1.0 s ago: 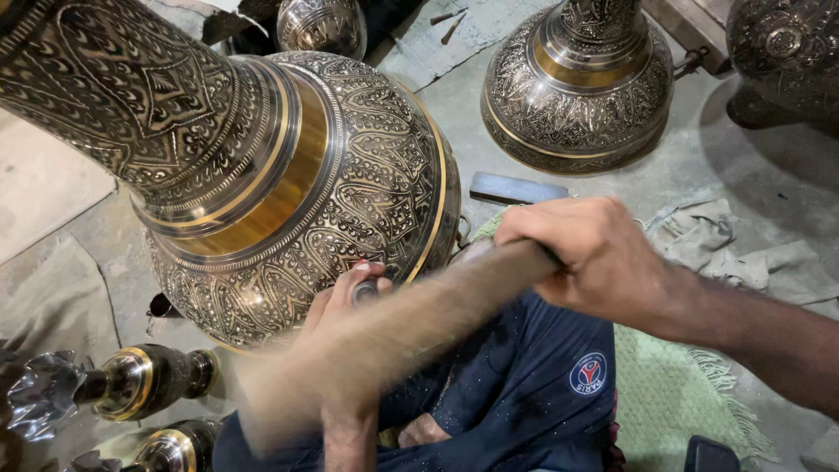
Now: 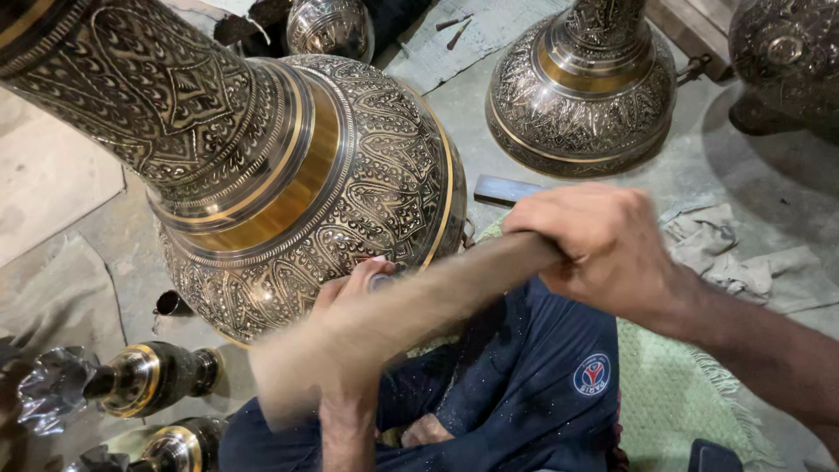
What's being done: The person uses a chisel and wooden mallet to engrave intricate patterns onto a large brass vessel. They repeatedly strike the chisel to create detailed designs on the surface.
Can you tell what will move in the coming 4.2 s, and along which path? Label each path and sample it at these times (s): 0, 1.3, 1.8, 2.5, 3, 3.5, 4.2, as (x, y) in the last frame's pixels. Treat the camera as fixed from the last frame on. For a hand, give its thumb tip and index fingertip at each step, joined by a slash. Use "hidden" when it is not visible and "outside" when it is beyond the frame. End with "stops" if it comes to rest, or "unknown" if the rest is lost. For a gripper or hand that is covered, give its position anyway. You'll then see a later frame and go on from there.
flat wooden mallet: (406, 319) (402, 283) (407, 284) (415, 293) (386, 271) (401, 200) (396, 261)
left hand: (378, 295)/(374, 268) (363, 301)/(360, 291) (366, 303)/(363, 293) (381, 306)/(368, 269) (359, 295)/(355, 297) (355, 283)/(353, 249) (357, 304)/(357, 286)
right hand: (534, 252)/(513, 226) (515, 281)/(504, 254) (519, 273)/(511, 242) (520, 259)/(504, 241) (511, 266)/(497, 238) (505, 241)/(488, 190) (504, 258)/(491, 236)

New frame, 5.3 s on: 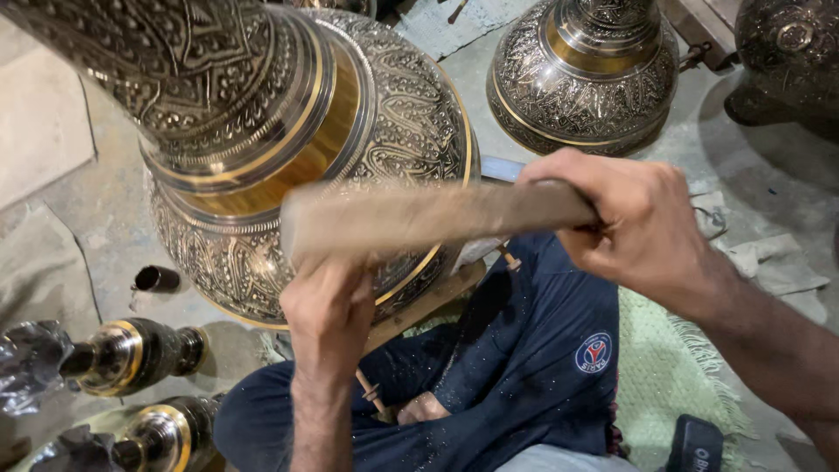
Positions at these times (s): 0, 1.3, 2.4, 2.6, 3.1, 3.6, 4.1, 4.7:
flat wooden mallet: (443, 216) (553, 196) (349, 312) (333, 322) (356, 308) (299, 322) (328, 384) (337, 342)
left hand: (363, 261)/(371, 236) (338, 292)/(295, 281) (365, 293)/(335, 281) (353, 296)/(315, 271) (339, 302)/(327, 278) (360, 295)/(323, 280) (344, 298)/(314, 272) (358, 292)/(329, 276)
right hand: (558, 209)/(524, 184) (574, 284)/(579, 258) (487, 247)/(471, 217) (520, 266)/(481, 227) (495, 240)/(486, 213) (505, 284)/(479, 238) (486, 250)/(483, 230) (478, 262)/(477, 234)

